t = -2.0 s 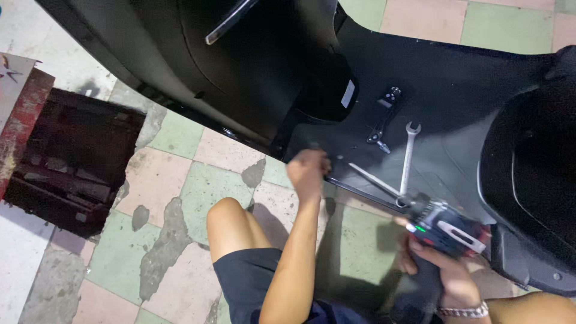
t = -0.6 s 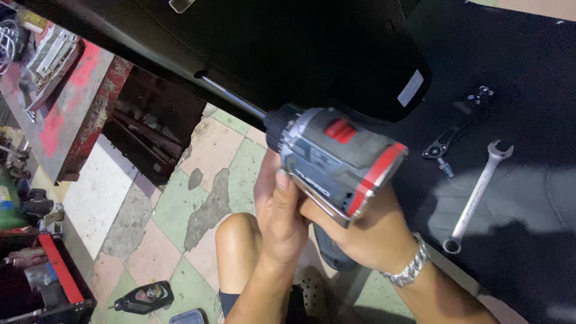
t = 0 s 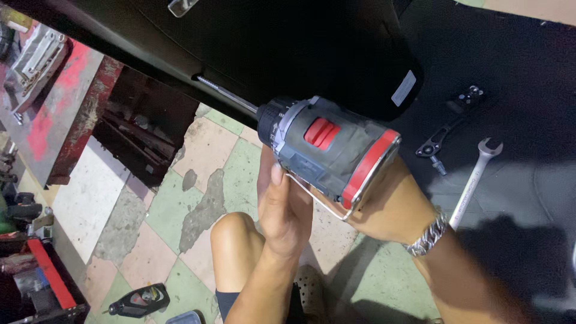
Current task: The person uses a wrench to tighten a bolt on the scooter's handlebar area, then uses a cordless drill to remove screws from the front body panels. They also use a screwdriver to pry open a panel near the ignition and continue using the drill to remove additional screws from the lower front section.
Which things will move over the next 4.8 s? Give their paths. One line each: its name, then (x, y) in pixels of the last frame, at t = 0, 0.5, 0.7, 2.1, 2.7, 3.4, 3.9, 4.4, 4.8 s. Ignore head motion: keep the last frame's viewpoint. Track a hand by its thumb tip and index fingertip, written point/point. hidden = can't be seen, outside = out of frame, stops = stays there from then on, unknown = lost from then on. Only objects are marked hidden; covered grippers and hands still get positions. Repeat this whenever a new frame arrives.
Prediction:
grey and red cordless drill: (328, 155) (340, 156) (346, 171) outside (463, 152) (413, 106) (276, 198) (366, 304) hidden
left hand: (277, 171)/(291, 127) (287, 177)/(294, 127) (288, 190)/(298, 130) outside/(396, 193) unknown
right hand: (315, 191)/(320, 166) (321, 197)/(322, 171) (314, 209)/(326, 180) (383, 302)/(398, 244) (347, 289)/(331, 220) (330, 281)/(337, 150) unknown

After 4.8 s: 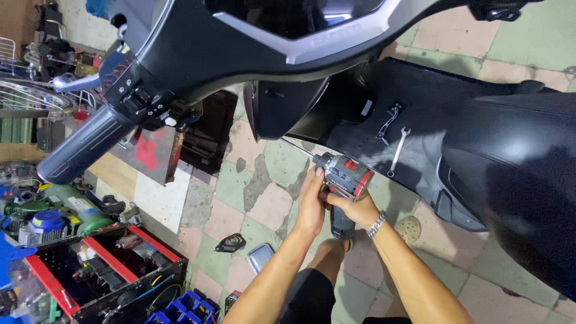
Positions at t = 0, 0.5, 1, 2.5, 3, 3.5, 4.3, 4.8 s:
grey and red cordless drill: (345, 180) (364, 190) (403, 240) (379, 162) (378, 160) (393, 160) (515, 263) (517, 242)
left hand: (319, 170)/(330, 165) (275, 151)/(287, 141) (353, 153)/(355, 153) (294, 104)/(299, 106) (291, 104)/(305, 110) (288, 106)/(301, 107) (370, 147)/(371, 152) (333, 171)/(337, 169)
right hand: (327, 198)/(328, 185) (339, 208)/(339, 197) (380, 244)/(384, 231) (349, 193)/(348, 182) (345, 184)/(348, 175) (359, 191)/(353, 157) (471, 274)/(469, 268) (467, 259)/(468, 250)

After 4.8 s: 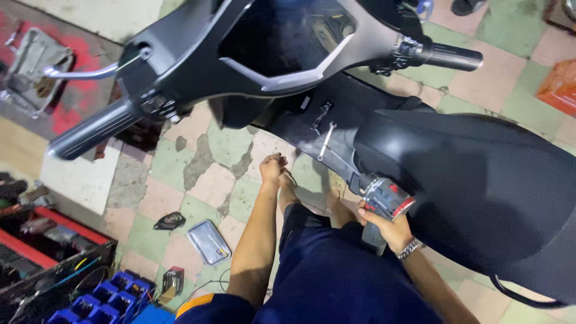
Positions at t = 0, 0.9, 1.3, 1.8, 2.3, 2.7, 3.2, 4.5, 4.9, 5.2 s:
grey and red cordless drill: (386, 201) (407, 211) (451, 180) (385, 98) (356, 95) (352, 97) (352, 95) (358, 94) (397, 105) (431, 102)
black scooter handlebar with display: (284, 40) (264, 81) (254, 87) (244, 107) stops
left hand: (277, 154)/(280, 153) (177, 227)/(169, 232) (335, 246)/(317, 254) (384, 99)/(351, 83) (371, 91)/(333, 79) (368, 91)/(329, 82) (367, 92)/(331, 83) (352, 93)/(335, 86) (314, 82)/(324, 79) (301, 81)/(310, 73)
right hand: (360, 212)/(362, 207) (376, 222)/(377, 198) (413, 190)/(417, 169) (358, 126)/(356, 112) (335, 119)/(331, 108) (330, 123)/(326, 114) (328, 124)/(323, 116) (337, 127)/(332, 113) (376, 131)/(361, 107) (411, 131)/(400, 111)

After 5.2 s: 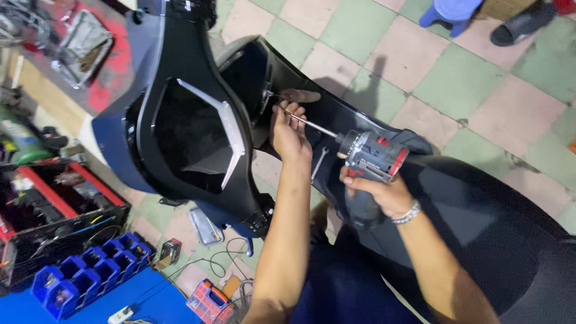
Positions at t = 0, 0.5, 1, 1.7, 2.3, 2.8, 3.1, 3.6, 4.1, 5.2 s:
grey and red cordless drill: (373, 158) (402, 126) (356, 110) (342, 102) (343, 103) (344, 99) (344, 104) (345, 103) (352, 111) (321, 107)
left hand: (273, 109)/(285, 101) (317, 149)/(314, 151) (320, 117)/(321, 121) (310, 87)/(310, 90) (311, 84)/(312, 86) (308, 86)/(312, 86) (308, 87)/(311, 86) (304, 85)/(307, 86) (305, 81)/(307, 83) (310, 110)/(313, 101)
right hand: (347, 182)/(344, 160) (414, 135)/(404, 103) (368, 112)/(353, 95) (347, 96)/(338, 90) (349, 95)/(336, 89) (349, 93)/(337, 86) (354, 96)/(338, 89) (349, 98)/(339, 91) (362, 104)/(346, 98) (318, 114)/(318, 92)

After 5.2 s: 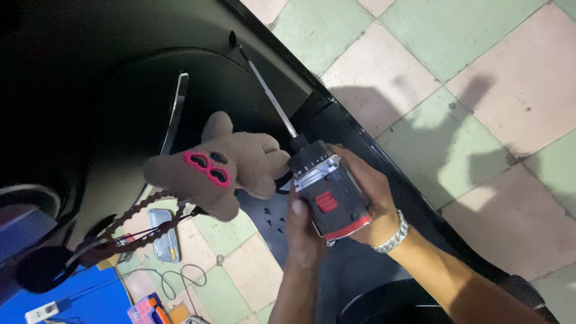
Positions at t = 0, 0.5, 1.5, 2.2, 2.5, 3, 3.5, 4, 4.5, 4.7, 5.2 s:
grey and red cordless drill: (328, 191) (325, 172) (307, 165) (357, 214) (427, 288) (442, 300) (456, 304) outside outside outside outside
left hand: (296, 199)/(316, 164) (314, 205)/(311, 157) (279, 203)/(305, 164) (326, 216)/(325, 153) (293, 173)/(308, 162) (305, 194)/(293, 189) (331, 240)/(328, 226) (276, 263)/(311, 222) (244, 303)/(272, 225) (235, 306)/(258, 234) outside/(254, 256)
right hand: (317, 206)/(332, 150) (304, 186)/(314, 142) (299, 186)/(319, 120) (349, 222)/(359, 158) (414, 271)/(412, 222) (434, 308)/(432, 245) (439, 299)/(448, 234) (365, 313)/(367, 246) outside/(326, 286) outside/(298, 283) outside/(285, 269)

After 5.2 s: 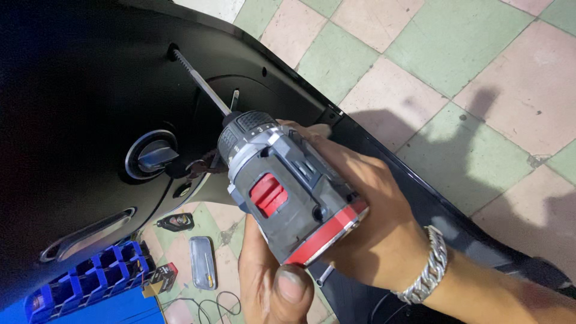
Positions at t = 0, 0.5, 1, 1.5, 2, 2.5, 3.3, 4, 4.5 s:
grey and red cordless drill: (290, 189) (279, 192) (285, 190) (289, 195) (383, 282) outside hidden hidden outside
left hand: (292, 281)/(279, 177) (272, 269)/(276, 176) (278, 265)/(284, 173) (288, 282)/(291, 174) (214, 237)/(263, 149) (283, 212)/(296, 210) (311, 269)/(316, 267) outside outside
right hand: (289, 222)/(291, 132) (282, 224)/(278, 107) (294, 213)/(276, 92) (311, 217)/(289, 95) (379, 272)/(384, 151) outside/(404, 246) unknown

